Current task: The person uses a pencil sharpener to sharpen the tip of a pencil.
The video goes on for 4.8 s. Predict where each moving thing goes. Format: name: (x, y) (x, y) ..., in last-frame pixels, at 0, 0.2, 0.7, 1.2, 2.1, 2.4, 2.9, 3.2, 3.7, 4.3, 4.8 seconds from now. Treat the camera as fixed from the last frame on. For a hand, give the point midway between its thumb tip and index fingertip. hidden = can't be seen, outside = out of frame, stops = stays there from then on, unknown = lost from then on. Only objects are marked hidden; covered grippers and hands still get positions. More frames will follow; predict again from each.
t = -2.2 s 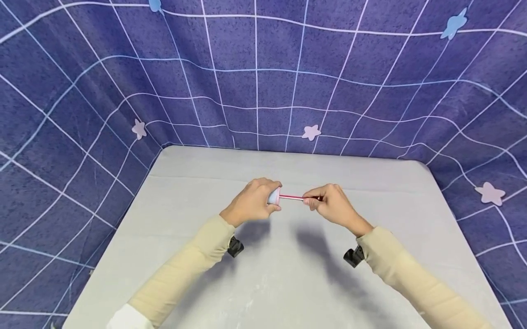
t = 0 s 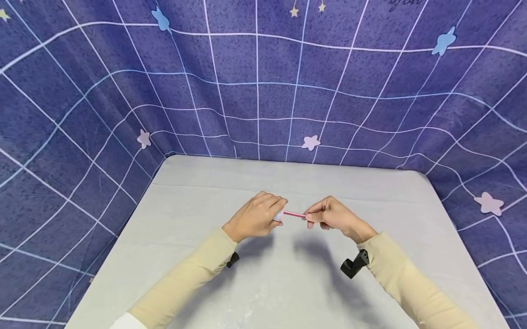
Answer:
light blue and pink pencil sharpener: (278, 215) (279, 215) (275, 206) (269, 203) (283, 212) (283, 212) (276, 200) (270, 198) (273, 207) (279, 216) (269, 217)
red and white striped pencil: (301, 216) (302, 215) (301, 208) (298, 205) (308, 211) (307, 211) (300, 199) (297, 198) (300, 209) (301, 215) (295, 218)
left hand: (279, 212) (280, 211) (277, 206) (275, 210) (285, 208) (285, 208) (276, 198) (275, 199) (278, 211) (279, 212) (270, 216)
right hand: (298, 218) (299, 218) (298, 211) (298, 206) (306, 213) (305, 214) (300, 203) (302, 202) (300, 207) (298, 216) (294, 221)

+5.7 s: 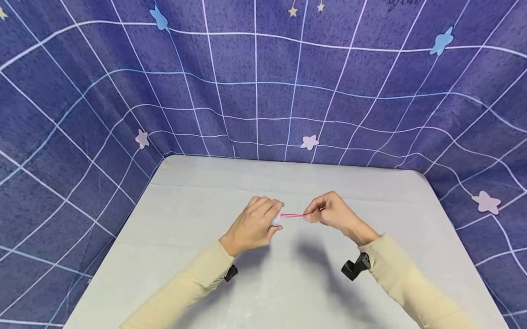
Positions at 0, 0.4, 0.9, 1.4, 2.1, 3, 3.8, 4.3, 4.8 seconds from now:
light blue and pink pencil sharpener: (276, 218) (275, 221) (269, 201) (272, 202) (279, 214) (272, 211) (276, 214) (279, 217) (276, 212)
red and white striped pencil: (300, 216) (297, 220) (295, 202) (297, 204) (300, 214) stops
left hand: (277, 216) (275, 215) (274, 203) (277, 207) (277, 209) (275, 216) (278, 214) (279, 215) (273, 217)
right hand: (297, 218) (296, 222) (296, 201) (297, 204) (296, 216) (298, 211) (296, 215) stops

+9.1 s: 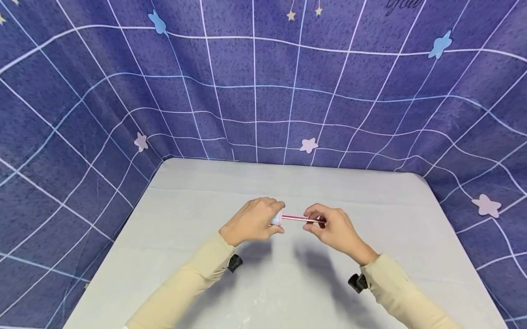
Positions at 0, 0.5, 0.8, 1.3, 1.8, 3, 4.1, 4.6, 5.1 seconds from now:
light blue and pink pencil sharpener: (276, 218) (275, 212) (278, 216) (281, 220) (285, 219) (276, 212) (272, 209) (269, 207) (278, 218)
red and white striped pencil: (302, 218) (301, 212) (304, 215) (307, 219) (307, 217) (301, 211) (299, 208) (295, 207) (301, 217)
left hand: (277, 223) (278, 218) (278, 221) (282, 224) (283, 218) (277, 216) (275, 215) (273, 213) (278, 220)
right hand: (299, 223) (301, 212) (302, 218) (305, 221) (306, 222) (298, 213) (299, 209) (294, 206) (299, 220)

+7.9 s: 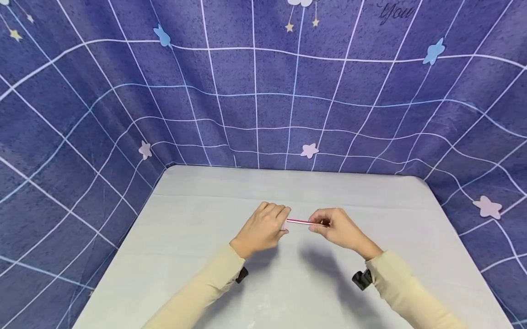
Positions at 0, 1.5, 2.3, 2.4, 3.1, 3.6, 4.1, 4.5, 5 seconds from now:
light blue and pink pencil sharpener: (283, 222) (287, 234) (278, 219) (276, 217) (277, 218) (283, 235) (281, 227) (277, 223) (272, 218)
red and white striped pencil: hidden (308, 231) (301, 216) (299, 217) (301, 218) (305, 233) (305, 227) (302, 224) (298, 220)
left hand: (284, 220) (287, 230) (279, 216) (280, 216) (280, 219) (285, 232) (284, 224) (278, 225) (273, 226)

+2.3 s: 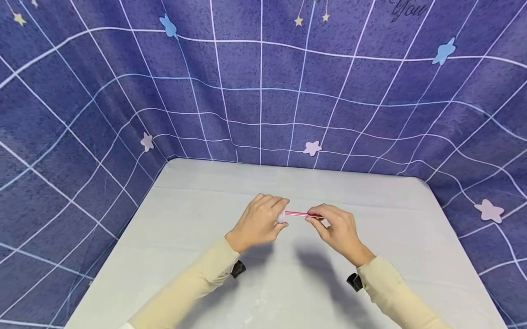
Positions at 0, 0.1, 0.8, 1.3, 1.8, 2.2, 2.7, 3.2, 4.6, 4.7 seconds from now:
light blue and pink pencil sharpener: (281, 216) (279, 214) (280, 215) (286, 232) (284, 224) (280, 220) (275, 214) (279, 220) (273, 214) (275, 219)
red and white striped pencil: (304, 214) (303, 215) (304, 215) (307, 231) (308, 225) (305, 222) (301, 217) stops
left hand: (282, 213) (282, 213) (283, 216) (287, 229) (286, 221) (281, 222) (276, 222) (278, 228) (276, 217) (277, 218)
right hand: (301, 217) (302, 215) (302, 216) (305, 234) (303, 229) (302, 224) (300, 218) (299, 222) (293, 219) (294, 224)

